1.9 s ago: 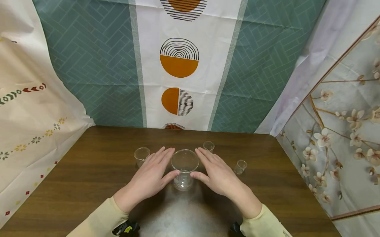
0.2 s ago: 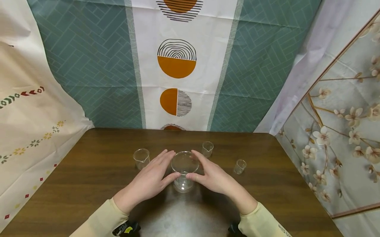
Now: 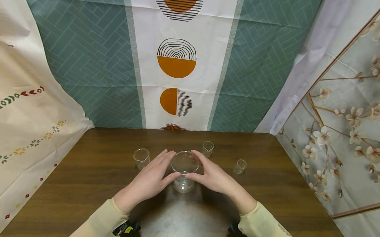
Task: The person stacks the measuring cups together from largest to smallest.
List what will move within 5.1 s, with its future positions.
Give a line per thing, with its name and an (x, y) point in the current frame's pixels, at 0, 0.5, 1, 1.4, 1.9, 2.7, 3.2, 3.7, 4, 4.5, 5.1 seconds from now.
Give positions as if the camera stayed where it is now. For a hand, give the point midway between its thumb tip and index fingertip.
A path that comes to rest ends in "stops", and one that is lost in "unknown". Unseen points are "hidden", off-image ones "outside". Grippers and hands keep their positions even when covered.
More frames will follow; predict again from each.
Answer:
left hand: (175, 164) (175, 164) (175, 164) (175, 163) (172, 160) (162, 155) (159, 154) unknown

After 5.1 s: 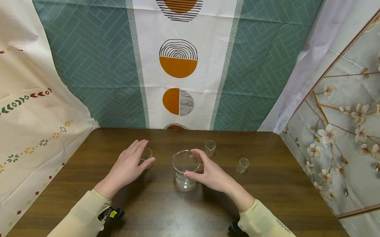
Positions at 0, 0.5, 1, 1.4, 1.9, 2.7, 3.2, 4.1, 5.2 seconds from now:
left hand: (148, 151) (146, 151) (145, 152) (143, 152) (143, 152) (143, 154) (143, 154) (144, 155) (144, 157)

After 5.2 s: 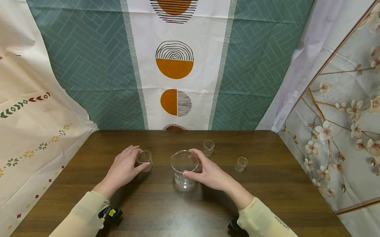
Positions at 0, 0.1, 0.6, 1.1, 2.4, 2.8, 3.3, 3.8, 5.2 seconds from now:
medium clear glass beaker: (145, 160) (145, 160) (146, 160) (147, 159) (152, 157) (154, 155) (157, 152) (161, 151) (169, 149)
left hand: (143, 158) (143, 159) (143, 158) (145, 158) (151, 156) (152, 153) (156, 151) (160, 150) (169, 148)

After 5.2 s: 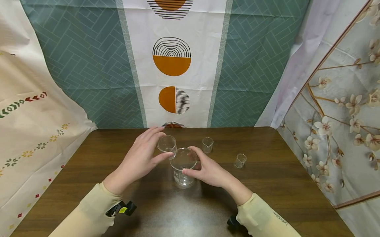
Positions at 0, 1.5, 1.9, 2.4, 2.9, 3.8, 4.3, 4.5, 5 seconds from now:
medium clear glass beaker: (167, 147) (176, 150) (177, 151) (179, 152) (180, 154) (182, 156) (183, 156) stops
left hand: (167, 146) (175, 150) (177, 151) (178, 152) (179, 152) (180, 155) (181, 156) stops

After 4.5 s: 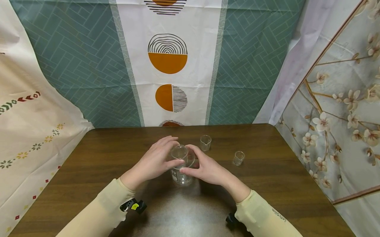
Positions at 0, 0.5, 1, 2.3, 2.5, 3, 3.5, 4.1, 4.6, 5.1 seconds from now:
medium clear glass beaker: (180, 156) (181, 157) (182, 157) (184, 161) (184, 162) (183, 165) (183, 166) stops
left hand: (179, 155) (180, 157) (181, 159) (183, 161) (183, 161) (183, 164) stops

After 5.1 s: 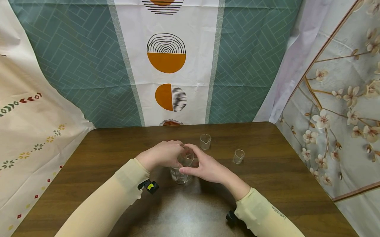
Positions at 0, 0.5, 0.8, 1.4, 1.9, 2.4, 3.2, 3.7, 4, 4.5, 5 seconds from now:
left hand: (182, 165) (182, 165) (182, 165) (182, 165) (182, 165) (182, 164) (181, 160) (180, 159) stops

